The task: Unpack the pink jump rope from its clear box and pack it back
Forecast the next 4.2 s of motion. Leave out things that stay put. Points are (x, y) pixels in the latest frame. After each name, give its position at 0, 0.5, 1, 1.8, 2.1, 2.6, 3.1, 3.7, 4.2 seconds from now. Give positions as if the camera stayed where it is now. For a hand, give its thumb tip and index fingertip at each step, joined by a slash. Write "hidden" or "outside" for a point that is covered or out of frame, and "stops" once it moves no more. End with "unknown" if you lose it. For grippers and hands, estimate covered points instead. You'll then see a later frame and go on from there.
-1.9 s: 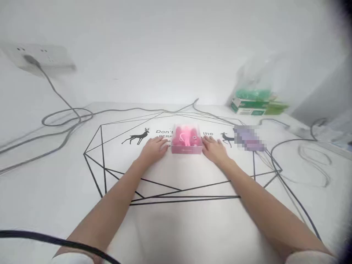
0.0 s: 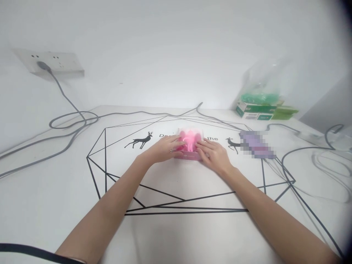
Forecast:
left hand: (181, 152)/(187, 147) (196, 156)/(189, 143) (191, 153)/(189, 151) (183, 149)/(184, 144) (180, 149)/(183, 143) (185, 149)/(188, 142) (186, 150)/(188, 142) (201, 147)/(203, 144) (201, 146)/(203, 140)
right hand: (199, 150)/(195, 146) (199, 149)/(194, 143) (197, 139)/(192, 135) (199, 142)/(194, 142) (198, 144)/(193, 144) (199, 146)/(193, 142) (203, 142)/(197, 138) (209, 140)/(202, 136) (208, 144)/(202, 134)

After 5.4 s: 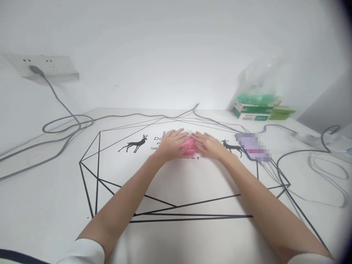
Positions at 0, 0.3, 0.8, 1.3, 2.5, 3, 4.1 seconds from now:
pink jump rope with animal handles: (184, 145) (181, 143) (179, 141) (181, 142) (179, 142) (178, 141) (181, 144)
left hand: (187, 144)/(191, 139) (191, 148)/(192, 146) (193, 151)/(193, 147) (193, 159)/(195, 156) (199, 164)/(196, 156) (195, 161)/(194, 157) (184, 155)/(184, 136)
right hand: (195, 144)/(189, 137) (198, 143)/(192, 143) (200, 146)/(198, 151) (200, 151)/(194, 142) (198, 147)/(194, 138) (195, 140)/(191, 131) (191, 153)/(188, 134)

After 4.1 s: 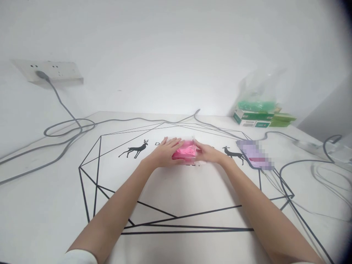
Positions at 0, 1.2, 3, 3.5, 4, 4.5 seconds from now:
left hand: (186, 162)/(185, 142) (214, 180)/(213, 171) (213, 183)/(208, 168) stops
right hand: (192, 160)/(189, 141) (193, 159)/(190, 140) (191, 158)/(186, 150) (190, 162)/(184, 149) (191, 159)/(188, 154) (192, 160)/(187, 150)

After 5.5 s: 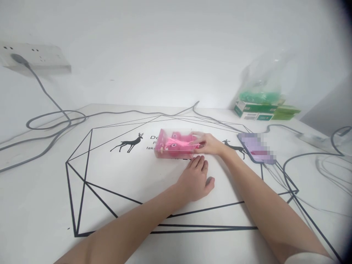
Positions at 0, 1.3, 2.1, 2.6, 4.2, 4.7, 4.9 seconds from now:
pink jump rope with animal handles: (180, 143) (184, 143) (183, 143) (186, 143) hidden (202, 141) (208, 135)

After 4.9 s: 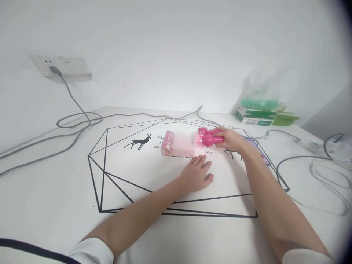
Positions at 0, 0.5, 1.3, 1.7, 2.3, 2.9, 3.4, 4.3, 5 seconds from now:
pink jump rope with animal handles: (208, 137) (213, 128) (196, 130) (191, 132) (187, 134) (186, 134) (185, 137) (184, 138) (186, 142)
left hand: (212, 176)/(211, 164) (217, 187)/(220, 175) (188, 127)/(184, 123) (193, 134)/(175, 126) (184, 136)/(175, 127) (182, 135)/(177, 120) (178, 135)/(178, 118) (174, 134)/(174, 115) (179, 137)/(180, 119)
right hand: (215, 144)/(208, 137) (221, 137)/(214, 128) (204, 138)/(197, 130) (198, 140)/(193, 131) (193, 141)/(187, 127) (194, 127)/(190, 126) (190, 136)/(191, 142) (190, 150)/(187, 148) (186, 155)/(180, 152)

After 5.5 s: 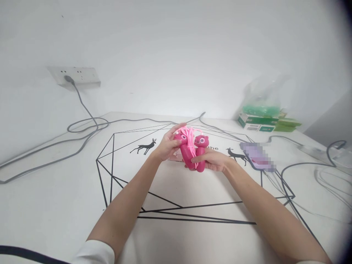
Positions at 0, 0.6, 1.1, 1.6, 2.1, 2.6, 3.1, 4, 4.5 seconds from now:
left hand: (185, 141)/(185, 125) (189, 133)/(181, 124) (183, 136)/(179, 123) (181, 135)/(176, 121) (185, 139)/(183, 124) (182, 139)/(181, 124) (181, 139)/(178, 123) (172, 125)/(180, 121) (183, 128)/(181, 125)
right hand: (191, 161)/(185, 154) (189, 156)/(187, 150) (193, 156)/(188, 153) (191, 155)/(190, 153) (192, 151)/(186, 150) (194, 151)/(187, 149) (195, 152)/(188, 150) (189, 157)/(186, 150) (188, 155)/(186, 150)

